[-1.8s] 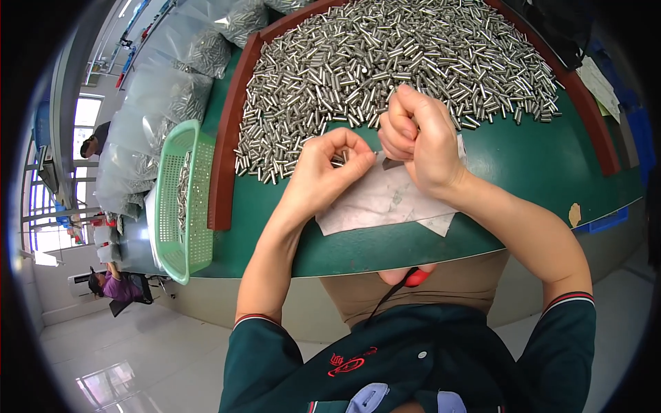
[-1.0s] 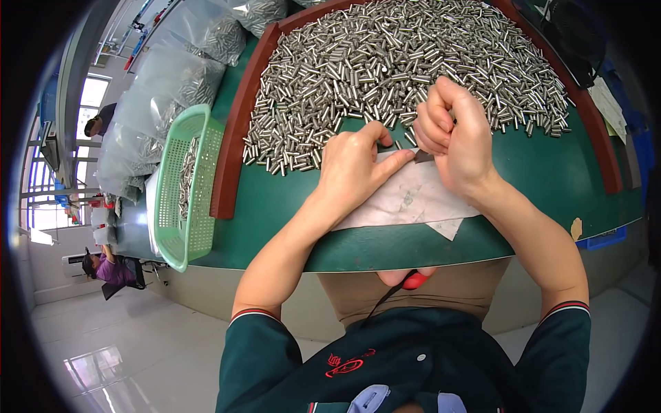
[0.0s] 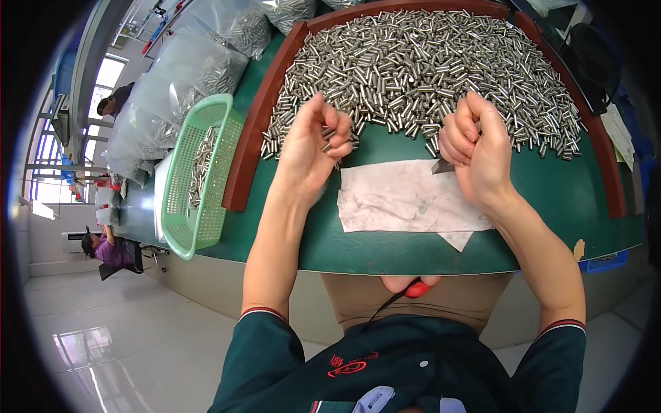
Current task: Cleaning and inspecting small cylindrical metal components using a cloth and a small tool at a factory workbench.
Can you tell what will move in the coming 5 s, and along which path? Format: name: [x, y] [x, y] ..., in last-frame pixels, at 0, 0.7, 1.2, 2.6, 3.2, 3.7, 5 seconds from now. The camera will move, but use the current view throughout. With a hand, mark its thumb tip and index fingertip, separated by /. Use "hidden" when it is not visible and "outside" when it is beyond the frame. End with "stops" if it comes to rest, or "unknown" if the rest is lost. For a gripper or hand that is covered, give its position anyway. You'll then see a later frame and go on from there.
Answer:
small steel pin: hidden [372, 125] [391, 132] hidden hidden hidden hidden
left hand: [321, 100]/[335, 121] [364, 115]/[368, 123] [384, 135]/[386, 135] [383, 141]/[376, 138] [408, 175]/[399, 172] [408, 175]/[399, 174] [382, 120]/[375, 130]

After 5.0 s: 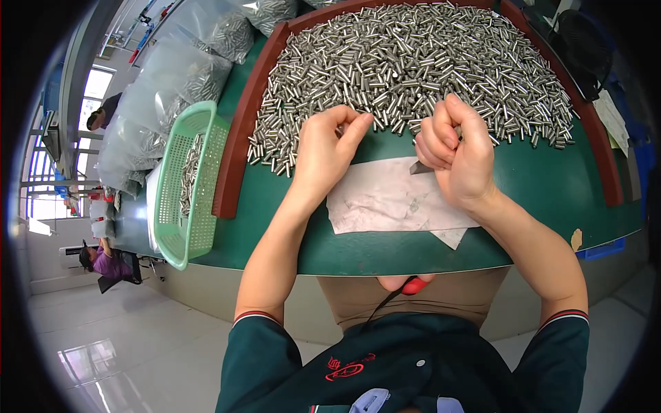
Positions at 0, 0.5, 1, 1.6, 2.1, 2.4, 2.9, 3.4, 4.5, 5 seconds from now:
small steel pin: hidden hidden [401, 175] [402, 176] [403, 176] [403, 176] [379, 143] hidden hidden hidden
left hand: [366, 117]/[361, 129] [380, 135]/[374, 132] [390, 183]/[382, 174] [392, 181]/[384, 177] [394, 180]/[385, 178] [394, 178]/[384, 175] [372, 137]/[389, 137] [284, 97]/[296, 96] [379, 131]/[378, 117] [367, 130]/[374, 121]
right hand: [448, 96]/[454, 143] [447, 97]/[454, 141] [455, 94]/[461, 140] [452, 98]/[458, 147] [442, 105]/[447, 154] [426, 112]/[436, 159] [441, 102]/[449, 149] [451, 100]/[457, 146] [445, 99]/[453, 144] [445, 97]/[453, 139]

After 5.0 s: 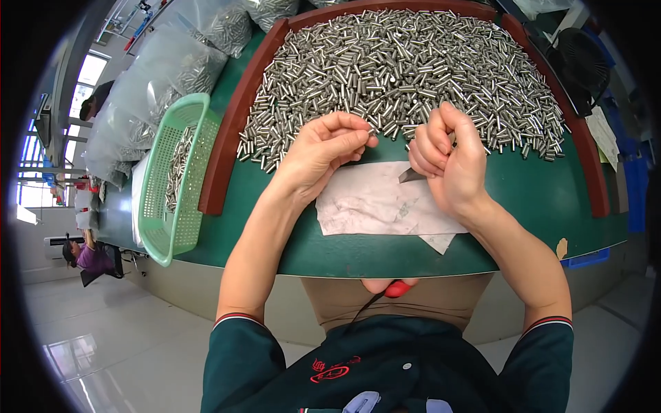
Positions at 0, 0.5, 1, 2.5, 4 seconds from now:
small steel pin: [372, 134] [375, 135] [394, 174] hidden hidden
left hand: [360, 133]/[367, 125] [366, 140]/[375, 137] [384, 177]/[380, 173] [336, 114]/[352, 125] [370, 181]/[368, 176]

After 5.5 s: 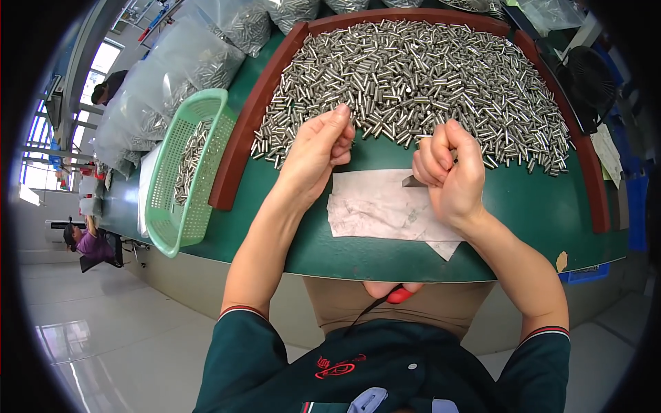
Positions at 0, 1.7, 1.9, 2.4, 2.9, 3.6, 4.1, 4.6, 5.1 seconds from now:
small steel pin: hidden [400, 181] [400, 180] [400, 179] [399, 182] [373, 178] hidden hidden hidden
left hand: [345, 110]/[350, 137] [390, 183]/[388, 179] unknown

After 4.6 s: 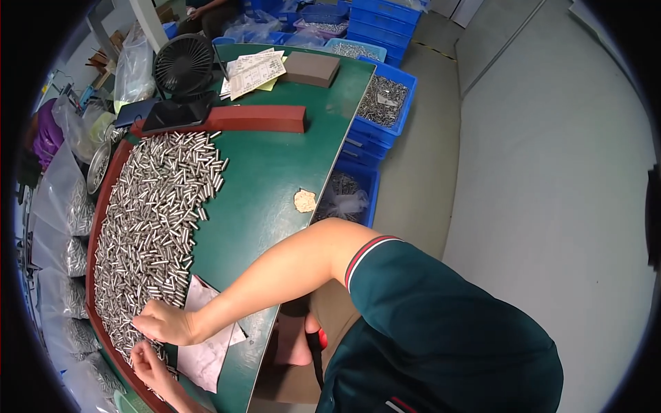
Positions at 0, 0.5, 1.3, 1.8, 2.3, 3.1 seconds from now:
left hand: [140, 345]/[145, 347] [164, 336]/[156, 330] [152, 341]/[154, 341] [165, 337]/[165, 337] [192, 340]/[188, 342] [192, 343]/[188, 345]
right hand: [134, 324]/[155, 338] [135, 321]/[157, 337] [138, 299]/[165, 313] [139, 300]/[166, 314] [137, 298]/[164, 315] [138, 314]/[166, 328]

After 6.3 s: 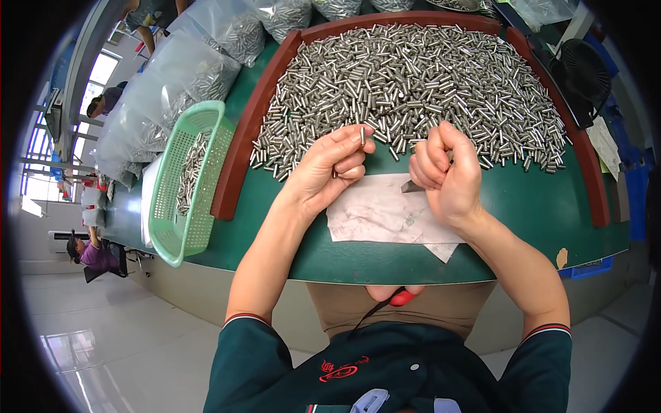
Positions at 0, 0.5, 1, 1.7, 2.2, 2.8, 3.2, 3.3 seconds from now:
small steel pin: hidden hidden hidden [393, 183] [393, 183] [373, 157] [342, 154] hidden
left hand: [355, 134]/[366, 136] [353, 138]/[352, 139] [373, 167]/[370, 163] [384, 187]/[378, 183] [385, 189]/[378, 184] [370, 152]/[372, 160] [331, 125]/[350, 145] [325, 120]/[337, 147]
right hand: [442, 123]/[443, 167] [441, 123]/[445, 166] [445, 124]/[446, 167] [444, 121]/[443, 164] [426, 116]/[428, 161] [442, 124]/[446, 166] [445, 118]/[446, 161] [445, 119]/[446, 160]

